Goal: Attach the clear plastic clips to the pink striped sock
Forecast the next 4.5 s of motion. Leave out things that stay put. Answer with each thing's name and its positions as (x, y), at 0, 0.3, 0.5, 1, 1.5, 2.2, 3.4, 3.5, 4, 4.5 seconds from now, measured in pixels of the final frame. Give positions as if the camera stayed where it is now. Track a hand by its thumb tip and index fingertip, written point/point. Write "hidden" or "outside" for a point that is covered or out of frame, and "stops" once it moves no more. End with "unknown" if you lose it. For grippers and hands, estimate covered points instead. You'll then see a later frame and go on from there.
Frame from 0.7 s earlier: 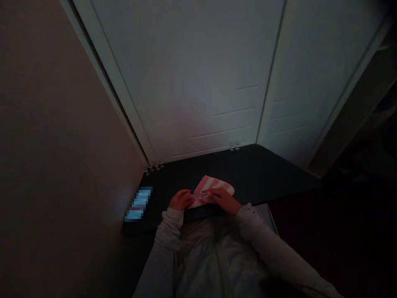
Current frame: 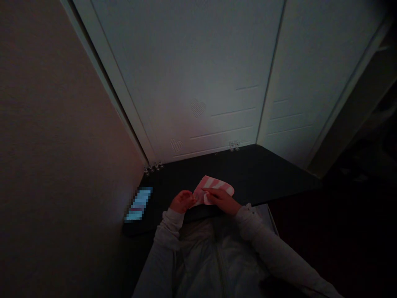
left hand: (194, 197)/(190, 194) (194, 196)/(191, 194) (196, 198)/(193, 195) (196, 197)/(195, 194) (195, 195)/(194, 193) (197, 194)/(196, 195) (194, 193)/(195, 191) (195, 192)/(198, 194) stops
right hand: (207, 195)/(201, 190) (208, 196)/(201, 190) (209, 195)/(203, 189) (210, 195)/(211, 201) (209, 195)/(209, 199) (210, 196)/(208, 198) (212, 198)/(207, 198) (212, 198)/(207, 197) (208, 200)/(202, 198) (210, 199)/(203, 199)

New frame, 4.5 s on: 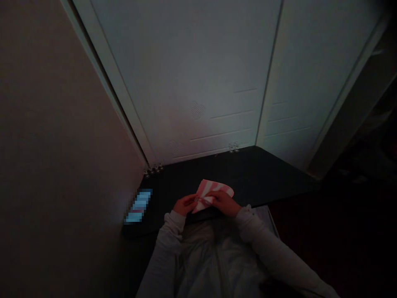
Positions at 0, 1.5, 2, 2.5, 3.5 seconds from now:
pink and white striped cloth: (211, 191) (209, 193) (211, 189) (214, 189) (219, 188)
small clear stemmed glass: (201, 199) (201, 199) (201, 194) (204, 193) (204, 192)
left hand: (200, 204)/(199, 195) (197, 204)/(194, 198) (199, 198)/(194, 194) (207, 201)/(204, 194) (211, 193)/(208, 187)
right hand: (211, 201)/(204, 201) (208, 197)/(207, 201) (208, 194)/(203, 189) (207, 190)/(205, 191) (207, 198)/(206, 197)

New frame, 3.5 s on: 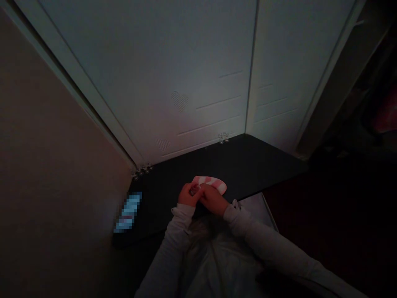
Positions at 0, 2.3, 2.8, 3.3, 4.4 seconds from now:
pink and white striped cloth: (210, 184) hidden hidden (197, 151) (203, 153)
small clear stemmed glass: hidden hidden (156, 163) (195, 154) (202, 159)
left hand: (202, 190)/(198, 184) (151, 167)/(151, 167) (156, 160)/(157, 162) (197, 156)/(194, 152) (202, 162)/(204, 160)

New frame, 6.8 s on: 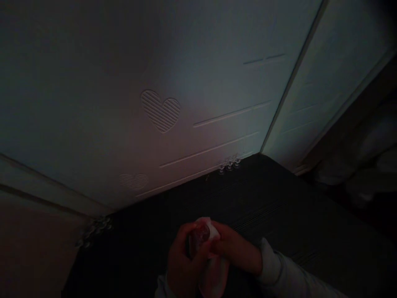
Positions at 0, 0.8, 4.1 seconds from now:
pink and white striped cloth: (212, 257) (263, 176) (224, 226)
small clear stemmed glass: (198, 237) (197, 189) hidden
left hand: (205, 240)/(200, 229) (199, 186)/(191, 180) (219, 253)/(216, 235)
right hand: (204, 247)/(196, 235) (263, 173)/(255, 178) (223, 214)/(216, 211)

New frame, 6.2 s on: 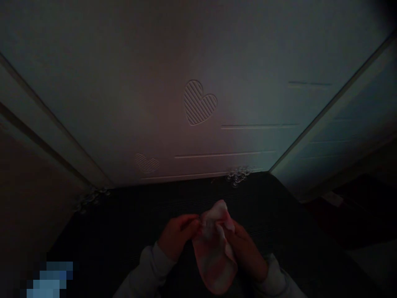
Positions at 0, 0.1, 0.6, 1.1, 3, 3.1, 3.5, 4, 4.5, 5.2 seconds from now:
pink and white striped cloth: (215, 247) (216, 247) (212, 250) (214, 254) (220, 253) (212, 257) (258, 258) (230, 254) (199, 250) (220, 260)
small clear stemmed glass: (205, 223) (203, 225) (210, 233) (213, 235) (199, 187) (220, 179) (253, 177) (247, 176) (249, 180) (249, 180)
white sliding door with embossed hearts: (200, 86) (200, 86) (200, 86) (200, 86) (200, 86) (200, 86) (200, 86) (200, 86) (251, 78) (240, 86)
left hand: (202, 222)/(202, 222) (204, 222)/(203, 229) (209, 229)/(210, 242) (217, 248)/(215, 228) (200, 188)/(194, 178) (221, 181)/(216, 169) (256, 185)/(257, 176) (250, 184)/(251, 173) (205, 167)/(212, 157) (194, 170)/(199, 159)
right hand: (220, 224)/(212, 223) (222, 224)/(212, 224) (213, 241)/(206, 224) (215, 239)/(207, 224) (223, 225)/(211, 243) (211, 235)/(207, 253) (195, 246)/(189, 249) (197, 250)/(188, 246) (199, 243)/(198, 258) (215, 224)/(207, 238)

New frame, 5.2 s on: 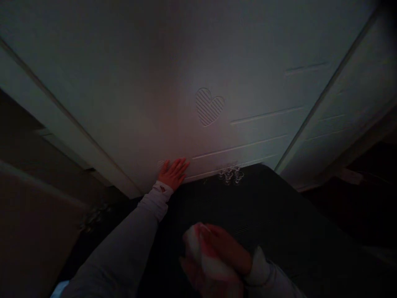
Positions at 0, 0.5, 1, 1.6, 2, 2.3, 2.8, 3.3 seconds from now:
pink and white striped cloth: (208, 263) (207, 266) (213, 245) (218, 227) (209, 231) (201, 238) (201, 257) (207, 249)
small clear stemmed glass: hidden hidden hidden (80, 227) (132, 228) (191, 221) (194, 232) (188, 224)
white sliding door with embossed hearts: (207, 89) (194, 96) (168, 101) stops
left hand: (184, 176)/(187, 164) (164, 184)/(168, 173) (134, 199)/(131, 183) (86, 227)/(81, 224) (125, 227)/(119, 215) (195, 230)/(197, 210) (198, 243)/(202, 227) (193, 231)/(190, 203)

